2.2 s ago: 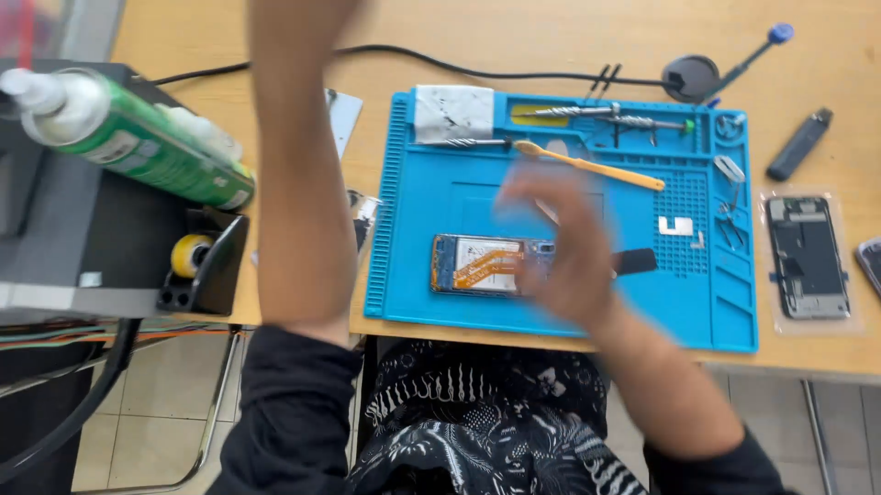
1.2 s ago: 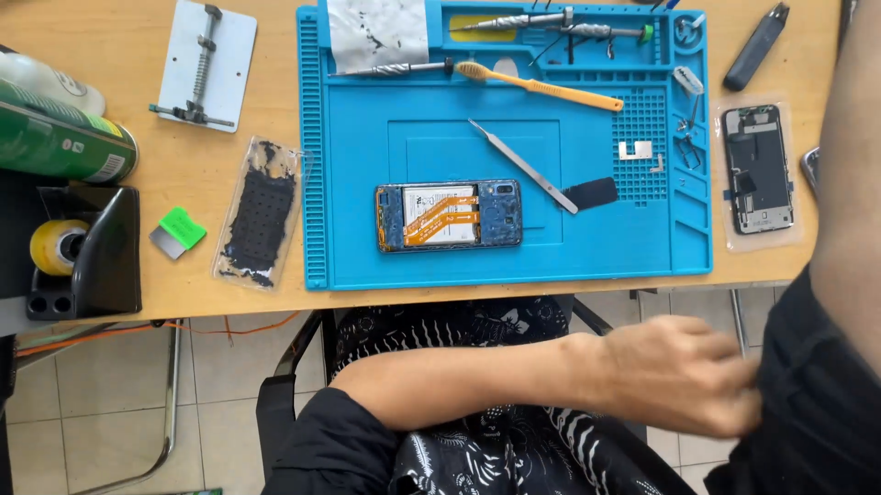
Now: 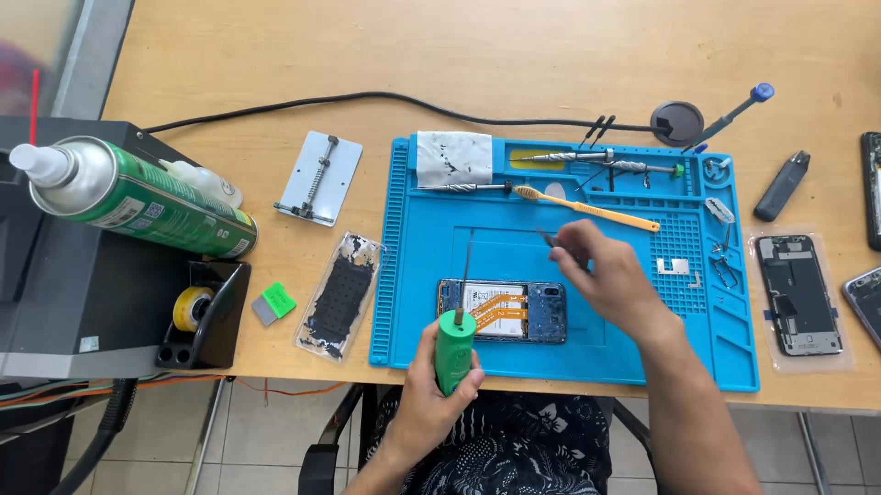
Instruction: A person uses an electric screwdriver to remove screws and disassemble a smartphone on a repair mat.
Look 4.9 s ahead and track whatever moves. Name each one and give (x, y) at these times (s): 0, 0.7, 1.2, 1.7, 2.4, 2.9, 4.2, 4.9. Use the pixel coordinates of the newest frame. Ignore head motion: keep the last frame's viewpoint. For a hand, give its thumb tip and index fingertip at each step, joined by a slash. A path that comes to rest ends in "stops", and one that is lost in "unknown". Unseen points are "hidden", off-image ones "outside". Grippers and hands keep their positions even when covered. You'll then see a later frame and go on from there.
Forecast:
green electric rotary tool with thin metal shaft: (454, 346) (491, 374) (499, 375) (512, 382) (506, 382) (528, 396) (446, 369) (422, 357)
silver tweezers: (567, 250) (613, 309) (622, 313) (628, 320) (625, 319) (645, 310) (555, 239) (531, 245)
left hand: (482, 371)/(465, 335) (508, 400)/(495, 339) (510, 397)/(499, 338) (518, 404)/(513, 346) (510, 402)/(508, 346) (538, 424)/(532, 361) (467, 394)/(447, 341) (445, 376)/(421, 324)
right hand: (554, 259)/(556, 246) (591, 309)/(577, 296) (600, 314)/(586, 299) (600, 314)/(590, 313) (598, 318)/(582, 313) (611, 302)/(602, 302) (524, 233)/(520, 232) (481, 243)/(486, 243)

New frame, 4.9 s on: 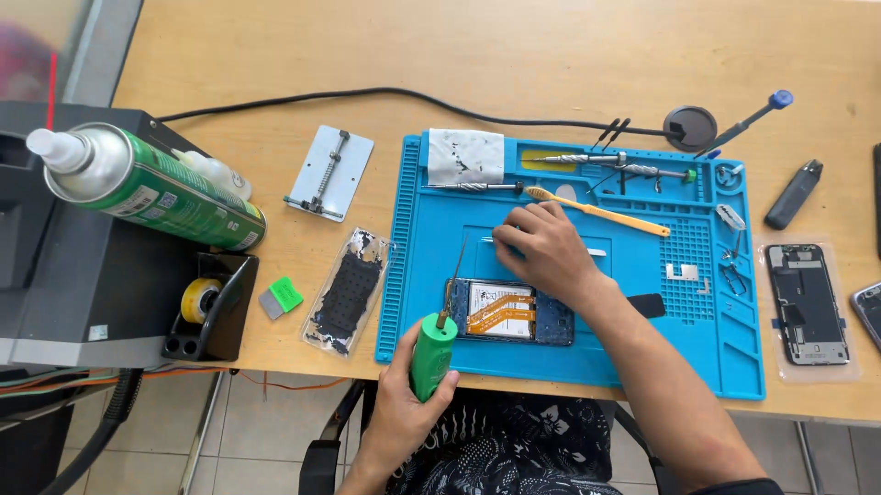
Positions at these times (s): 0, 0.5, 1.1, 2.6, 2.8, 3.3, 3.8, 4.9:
green electric rotary tool with thin metal shaft: (432, 353) (415, 386) (634, 427) (620, 421) (627, 423) (653, 381) stops
left hand: (455, 374)/(433, 321) (443, 400)/(420, 352) (493, 315)/(489, 276) (336, 380)/(330, 391) (327, 415)/(320, 419) (516, 344)/(505, 280) (516, 337)/(504, 279) (514, 337)/(502, 280)
right hand: (494, 242)/(498, 242) (506, 261)/(535, 276) (664, 422)/(653, 392) (651, 403)/(616, 379) (618, 424)/(610, 391) (626, 397)/(650, 358) stops

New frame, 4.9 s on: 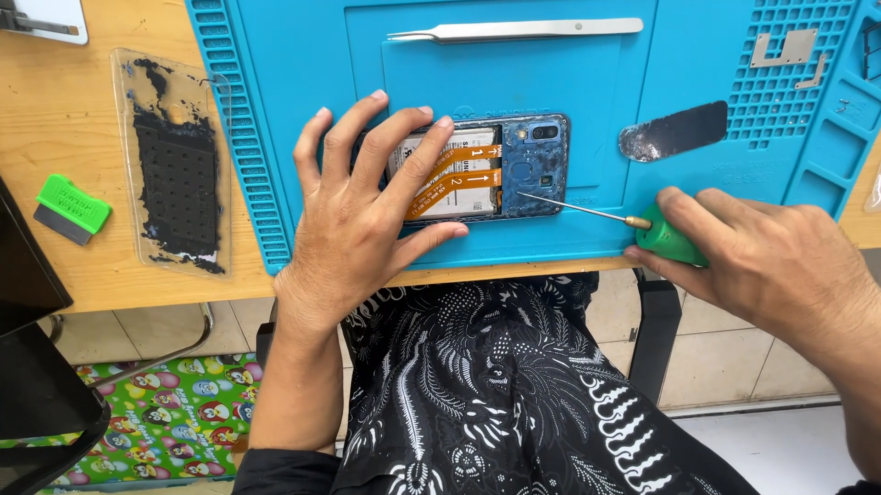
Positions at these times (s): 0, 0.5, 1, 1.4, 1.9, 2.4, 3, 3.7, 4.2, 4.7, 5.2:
green electric rotary tool with thin metal shaft: (672, 238) (671, 238) (687, 243) (696, 225) (683, 227) (678, 225) (664, 226) stops
left hand: (474, 222)/(444, 126) (476, 221)/(444, 125) (490, 219)/(491, 168) (499, 213)/(516, 201) (498, 213)/(514, 200) (498, 214)/(514, 202) (499, 212)/(503, 214) (471, 212)/(491, 199) (453, 208)/(490, 194) stops
right hand: (634, 260)/(680, 211) (632, 261)/(682, 214) (645, 272)/(687, 210) (651, 251)/(703, 192) (646, 248)/(693, 201) (645, 252)/(686, 199) (632, 252)/(676, 201) (633, 249)/(675, 202) (625, 255)/(669, 206) (630, 249)/(674, 205) (627, 246)/(669, 206)

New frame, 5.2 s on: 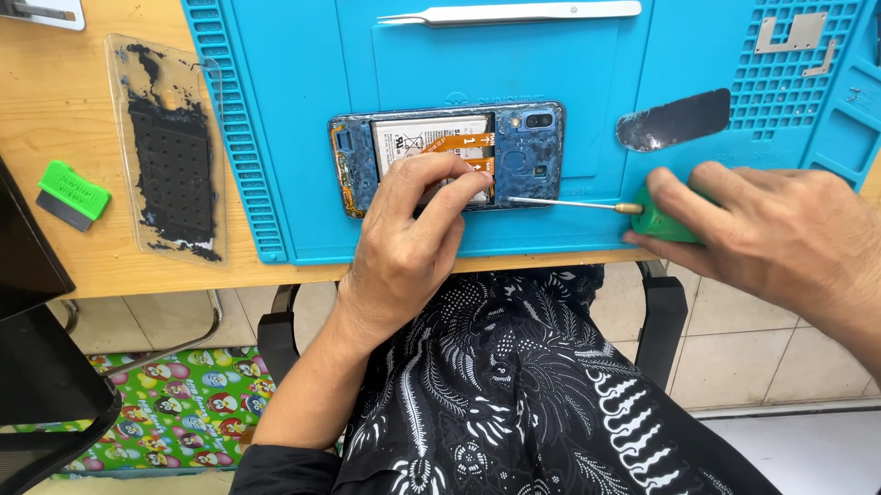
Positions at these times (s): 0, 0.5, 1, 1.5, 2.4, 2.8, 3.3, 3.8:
green electric rotary tool with thin metal shaft: (668, 216) (672, 216) (702, 217) (693, 217) (687, 218) (687, 219) (711, 283) (595, 324)
left hand: (443, 187)/(482, 174) (446, 186)/(481, 172) (445, 190)/(483, 175) (444, 190)/(485, 174) (444, 190)/(486, 174) (473, 189)/(498, 172) (571, 283)/(562, 268) (443, 390)/(429, 381)
right hand: (630, 236)/(675, 195) (634, 236)/(681, 193) (658, 239)/(708, 187) (655, 243)/(696, 186) (649, 247)/(690, 190) (650, 243)/(690, 189) (664, 305)/(694, 238) (558, 361)/(569, 289)

